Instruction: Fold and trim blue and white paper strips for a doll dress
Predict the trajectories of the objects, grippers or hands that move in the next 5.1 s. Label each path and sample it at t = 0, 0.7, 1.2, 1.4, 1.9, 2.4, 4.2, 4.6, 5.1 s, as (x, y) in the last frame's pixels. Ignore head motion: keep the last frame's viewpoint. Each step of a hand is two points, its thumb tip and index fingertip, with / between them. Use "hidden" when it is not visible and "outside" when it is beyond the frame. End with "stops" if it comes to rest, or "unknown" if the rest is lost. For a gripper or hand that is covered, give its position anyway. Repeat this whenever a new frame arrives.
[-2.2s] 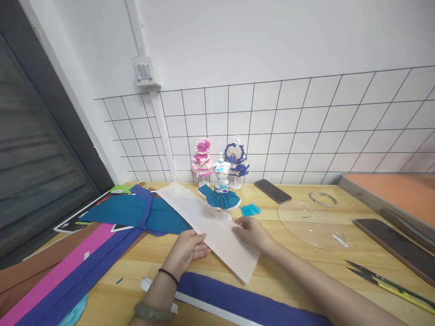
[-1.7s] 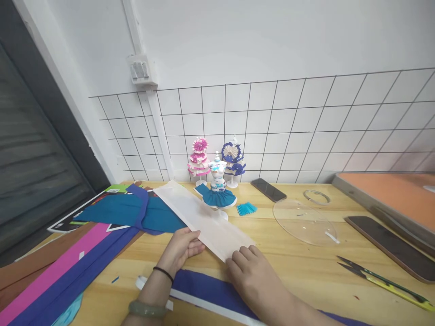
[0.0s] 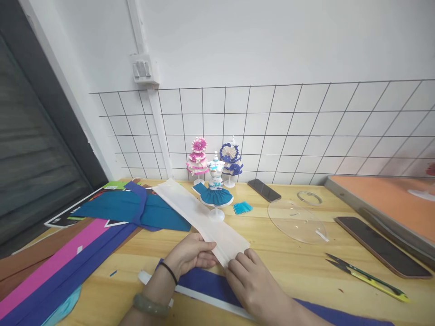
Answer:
yellow and black thread snips: (364, 275) (364, 275) (364, 275) (364, 275) (364, 275) (364, 275) (260, 308) (258, 302) (252, 294)
narrow white paper strip: (214, 302) (214, 302) (207, 303) (205, 302) (219, 304) (224, 301) stops
left hand: (222, 242)/(219, 243) (225, 247)/(224, 250) (226, 247)/(228, 245) (226, 247)/(228, 246) (222, 246)/(224, 245) (230, 251)/(230, 251) (236, 268)/(231, 258) (236, 270)/(234, 259) (237, 272)/(238, 263)
right hand: (231, 272)/(232, 284) (228, 284)/(217, 288) (116, 283)/(120, 259) (111, 279)/(113, 257) (227, 282)/(228, 307) (231, 263)/(236, 284) (258, 289)/(249, 315) (248, 279)/(244, 304) (245, 272)/(239, 296)

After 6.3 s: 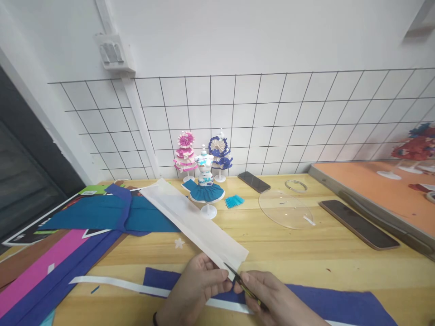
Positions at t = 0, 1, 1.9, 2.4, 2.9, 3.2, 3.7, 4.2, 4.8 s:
wide cream-white paper sheet: (196, 227) (198, 228) (202, 231) (204, 232) (205, 232) (205, 233) (209, 238) stops
yellow and black thread snips: (246, 288) (247, 285) (245, 279) (242, 275) (242, 275) (241, 274) stops
right hand: (240, 269)/(237, 296) (238, 267)/(241, 295) (242, 267)/(247, 298) (241, 269)/(246, 296) (241, 268)/(250, 297) (242, 269)/(250, 296) (239, 268)/(253, 292) (240, 270)/(256, 295) (243, 268)/(234, 277)

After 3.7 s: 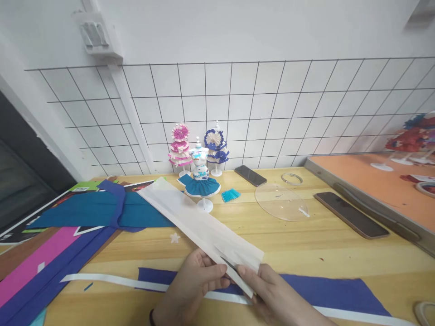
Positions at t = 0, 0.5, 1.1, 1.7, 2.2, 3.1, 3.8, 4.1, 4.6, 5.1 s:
wide cream-white paper sheet: (203, 233) (204, 233) (205, 233) (206, 234) (207, 233) (209, 235) (210, 236) (211, 234) (213, 237) (213, 238)
left hand: (231, 266)/(228, 256) (230, 265)/(228, 255) (227, 259)/(225, 252) (228, 260)/(225, 253) (221, 254)/(222, 249) (228, 258)/(226, 251) (229, 261)/(226, 252) (221, 252)/(223, 251) (229, 262)/(227, 254) (230, 262)/(228, 257)
right hand: (234, 262)/(248, 284) (234, 263)/(250, 287) (237, 262)/(229, 270) (238, 263)/(224, 254) (238, 261)/(227, 256) (237, 262)/(234, 278) (236, 258)/(243, 284) (238, 260)/(232, 268) (236, 259)/(230, 270) (237, 257)/(226, 267)

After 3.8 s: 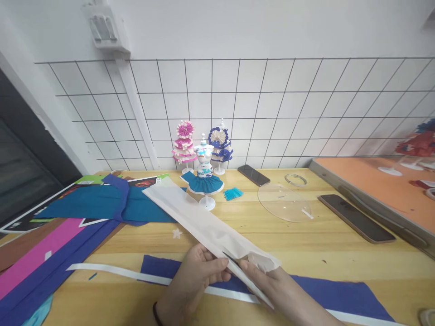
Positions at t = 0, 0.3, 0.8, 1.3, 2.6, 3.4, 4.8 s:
wide cream-white paper sheet: (213, 233) (214, 231) (215, 234) (215, 235) (217, 237) (218, 237) (220, 241)
left hand: (231, 258)/(228, 250) (224, 249)/(225, 249) (232, 259)/(230, 251) (233, 259)/(230, 254) (232, 255)/(229, 250) (227, 252)/(226, 247) (225, 250)/(224, 246)
right hand: (239, 255)/(245, 281) (241, 258)/(234, 265) (239, 256)/(232, 268) (241, 255)/(228, 264) (241, 255)/(237, 267) (241, 254)/(238, 271) (243, 256)/(232, 262)

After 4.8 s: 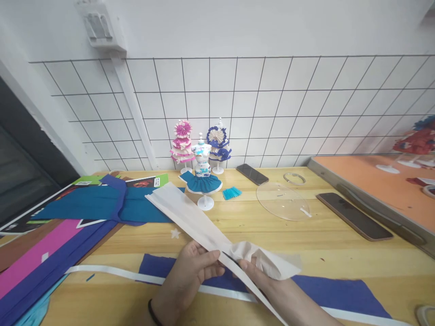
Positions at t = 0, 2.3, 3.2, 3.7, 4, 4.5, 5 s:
wide cream-white paper sheet: (217, 240) (223, 236) (237, 245) (230, 243) (230, 243) (227, 242) (224, 241)
yellow and black thread snips: (235, 261) (315, 276) (258, 228) (240, 269) (251, 286) (241, 277) (231, 267)
left hand: (223, 250)/(222, 245) (214, 244)/(213, 236) (219, 250)/(218, 241) (225, 259)/(223, 245) (226, 260)/(223, 248) stops
right hand: (240, 255)/(229, 261) (296, 292)/(284, 279) (263, 241)/(260, 239) (239, 262)/(253, 285) (237, 262)/(251, 298) (228, 256)/(237, 279) (227, 252)/(232, 273)

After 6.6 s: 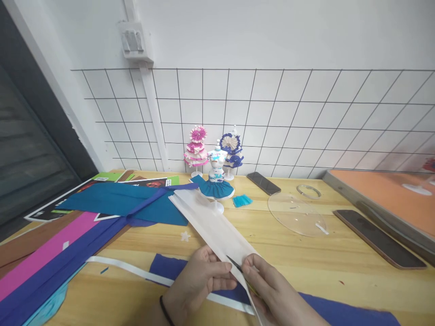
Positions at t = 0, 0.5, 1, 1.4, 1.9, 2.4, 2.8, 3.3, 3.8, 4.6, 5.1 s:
yellow and black thread snips: (240, 269) (237, 266) (238, 265) (240, 268) (237, 265) (237, 265) (235, 262) (237, 263) (234, 262) stops
left hand: (237, 265)/(236, 254) (237, 268)/(237, 256) (236, 263)/(235, 254) (231, 258)/(228, 249) (233, 262)/(232, 252) (234, 262)/(233, 252) (236, 263)/(235, 253) (228, 253)/(226, 247) (232, 261)/(230, 251) (230, 259)/(229, 251) (230, 259)/(228, 248)

